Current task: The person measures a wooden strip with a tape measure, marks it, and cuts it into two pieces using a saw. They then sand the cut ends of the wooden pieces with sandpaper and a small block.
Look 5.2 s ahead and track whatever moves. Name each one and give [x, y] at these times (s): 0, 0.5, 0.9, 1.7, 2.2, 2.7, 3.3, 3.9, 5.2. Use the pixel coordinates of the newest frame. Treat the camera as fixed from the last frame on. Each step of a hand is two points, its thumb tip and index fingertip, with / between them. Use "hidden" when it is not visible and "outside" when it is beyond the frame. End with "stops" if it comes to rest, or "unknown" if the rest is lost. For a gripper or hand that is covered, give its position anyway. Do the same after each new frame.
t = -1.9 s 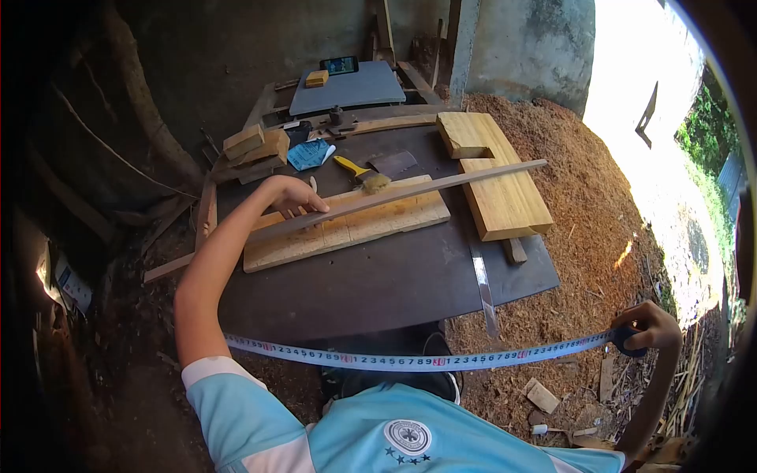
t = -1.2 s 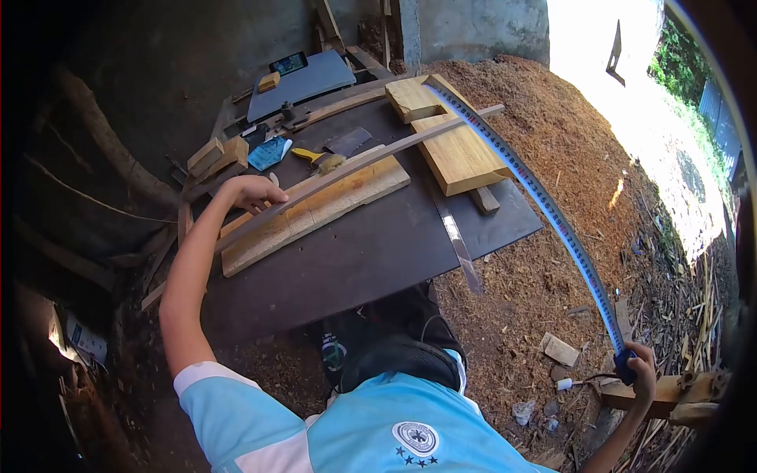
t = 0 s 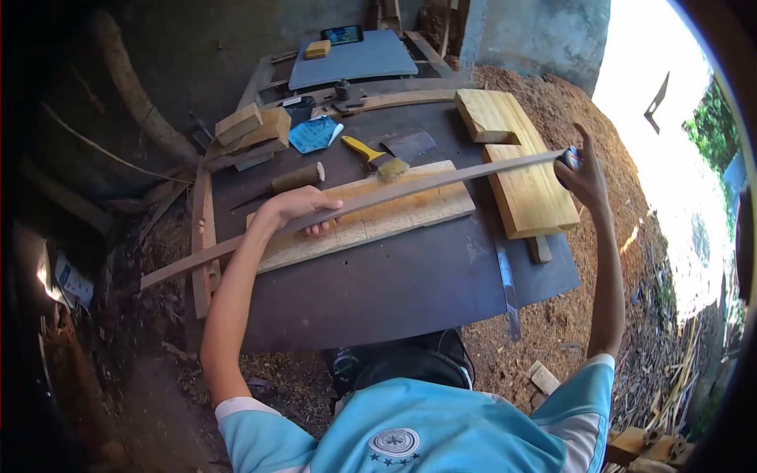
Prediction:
blue tape measure: [570, 158] [508, 116] stops
long thin wooden strip: [345, 207] [352, 206] [364, 209] [357, 205] [350, 204] [344, 203] [353, 204] [349, 206] [347, 207]
thin metal saw blade: [506, 274] [506, 274] [506, 274] [445, 203] [376, 177] [373, 172] [376, 186] [381, 195] [379, 186]
left hand: [340, 204]/[336, 221] [340, 204]/[336, 218] [364, 205]/[357, 219] [373, 194]/[370, 207] [375, 193]/[373, 208] [373, 191]/[364, 212] [372, 194]/[372, 206] stops
right hand: [559, 162]/[574, 124] [495, 112]/[511, 89] [519, 278]/[533, 264] [465, 280]/[468, 243] [393, 238]/[389, 189] [386, 237]/[381, 188] [394, 263]/[392, 212] [401, 278]/[394, 224] [394, 257]/[388, 204]

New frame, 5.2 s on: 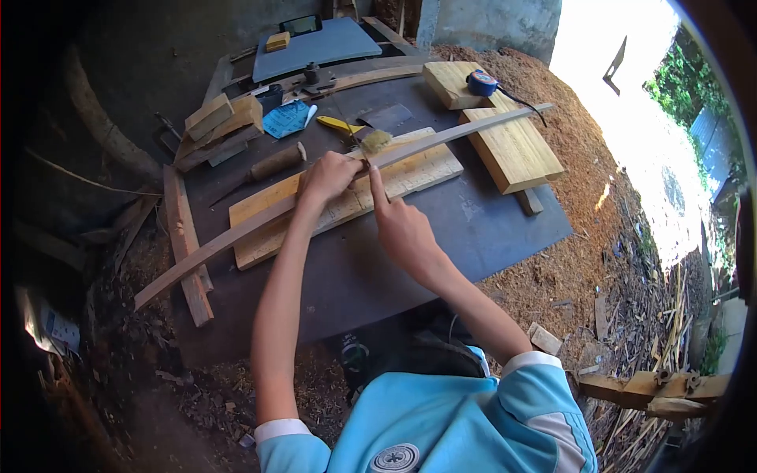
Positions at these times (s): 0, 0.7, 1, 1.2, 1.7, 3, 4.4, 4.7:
thin metal saw blade: [365, 157] [367, 159] [376, 172] [359, 146] [373, 170] [365, 150] [356, 141] [354, 138]
right hand: [394, 224]/[383, 169] [396, 230]/[385, 175] [409, 243]/[399, 190] [387, 213]/[378, 162] [411, 246]/[399, 192] [395, 221]/[392, 168] [390, 212]/[379, 158] [383, 201]/[370, 147]

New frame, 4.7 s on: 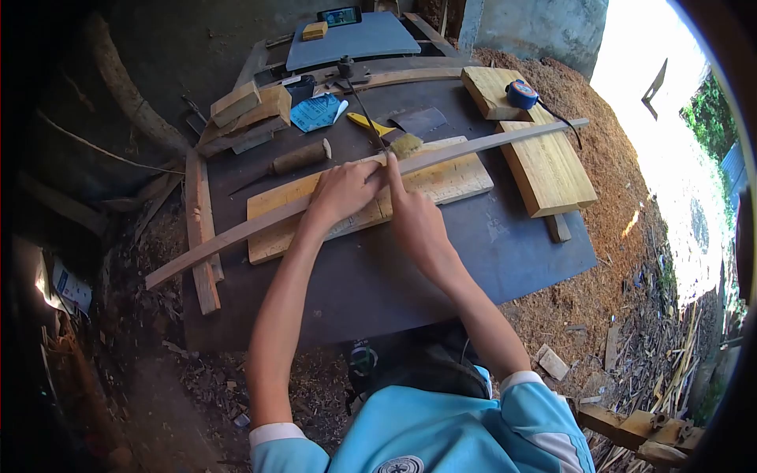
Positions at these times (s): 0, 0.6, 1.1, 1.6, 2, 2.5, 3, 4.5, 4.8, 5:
thin metal saw blade: [381, 142] [394, 169] [393, 164] [385, 145] [390, 158] [390, 156] [397, 173] [439, 171] [396, 163] [397, 161]
left hand: [387, 176]/[378, 176] [386, 180]/[378, 168] [389, 179]/[381, 170] [389, 178]/[380, 170] [389, 180]/[381, 173] [390, 178]/[381, 170] [388, 178]/[379, 167] [389, 182]/[381, 164] [386, 172]/[374, 172] [379, 156]/[367, 179]
right hand: [406, 211]/[397, 154] [421, 251]/[416, 194] [414, 247]/[413, 192] [406, 215]/[402, 158] [411, 233]/[411, 181] [415, 229]/[410, 172] [421, 251]/[419, 195] [460, 284]/[469, 233] [429, 244]/[440, 192] [420, 230]/[424, 179]

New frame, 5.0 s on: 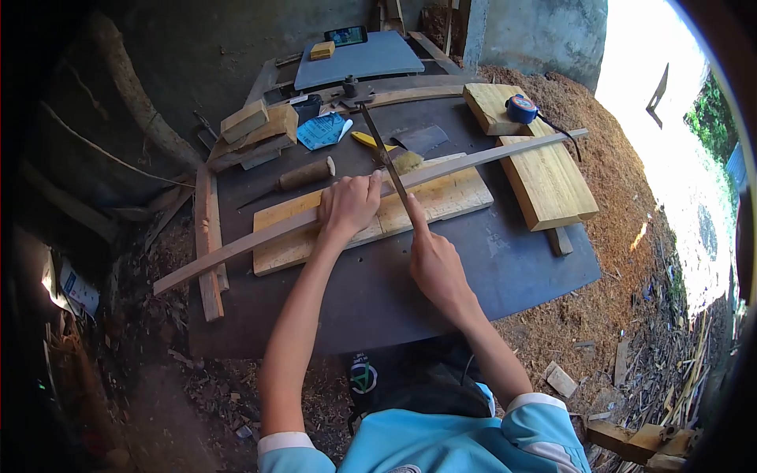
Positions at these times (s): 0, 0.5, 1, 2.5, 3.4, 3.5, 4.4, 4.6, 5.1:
thin metal saw blade: [395, 177] [394, 186] [384, 166] [395, 187] [437, 207] [444, 184] [382, 157] [383, 157] [387, 175]
right hand: [418, 245]/[421, 194] [426, 259]/[418, 205] [408, 220]/[402, 168] [421, 253]/[413, 198] [456, 281]/[466, 238] [448, 257]/[457, 219] [408, 203]/[401, 163] [402, 208]/[396, 164] [414, 242]/[404, 187]

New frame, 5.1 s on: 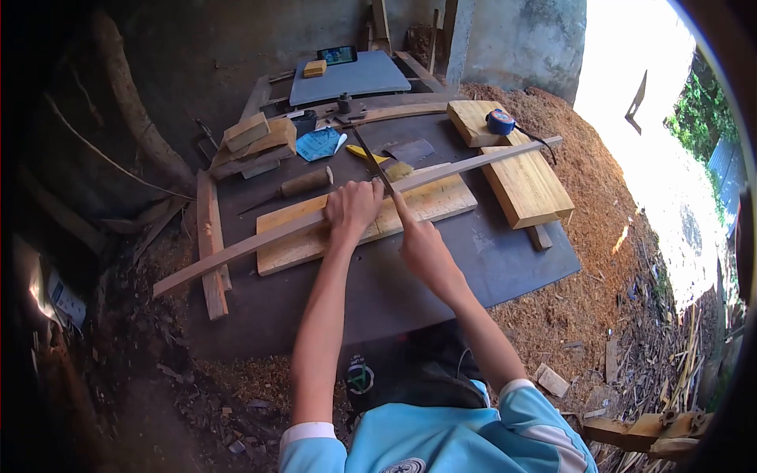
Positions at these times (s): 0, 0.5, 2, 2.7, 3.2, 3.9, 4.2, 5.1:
thin metal saw blade: [384, 180] [391, 200] [402, 219] [403, 217] [379, 167] [448, 187] [394, 177] [395, 195]
right hand: [408, 239]/[399, 190] [423, 265]/[408, 217] [426, 264]/[414, 218] [428, 274]/[424, 226] [404, 227]/[400, 180] [458, 285]/[468, 227] [415, 244]/[413, 192] [424, 268]/[417, 218]

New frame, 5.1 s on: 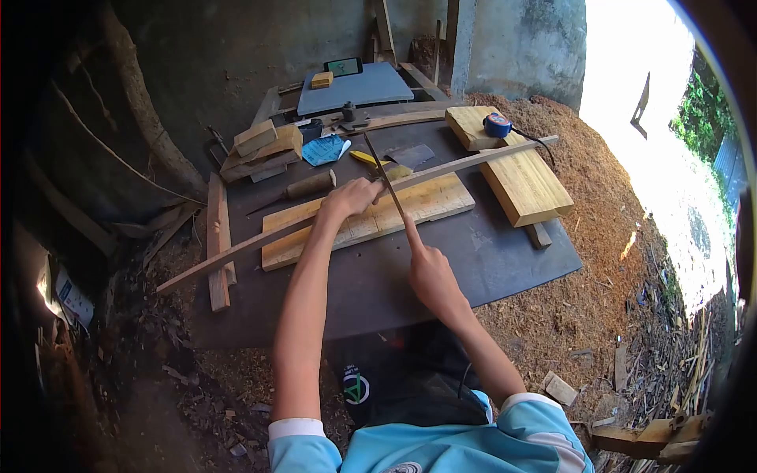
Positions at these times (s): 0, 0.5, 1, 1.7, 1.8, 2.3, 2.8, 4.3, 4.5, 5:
thin metal saw blade: [392, 192] [396, 196] [391, 187] [395, 196] [383, 173] [382, 172] [396, 201] [401, 206] [389, 179] [403, 207]
left hand: [382, 186]/[367, 205] [381, 185]/[370, 202] [373, 181]/[363, 198] stops
right hand: [420, 263]/[412, 214] [425, 267]/[418, 219] [426, 266]/[418, 214] [427, 275]/[418, 223] [408, 234]/[401, 188] [407, 231]/[400, 182] [423, 268]/[419, 222] [428, 278]/[421, 228] [407, 239]/[401, 192] [429, 277]/[421, 226]

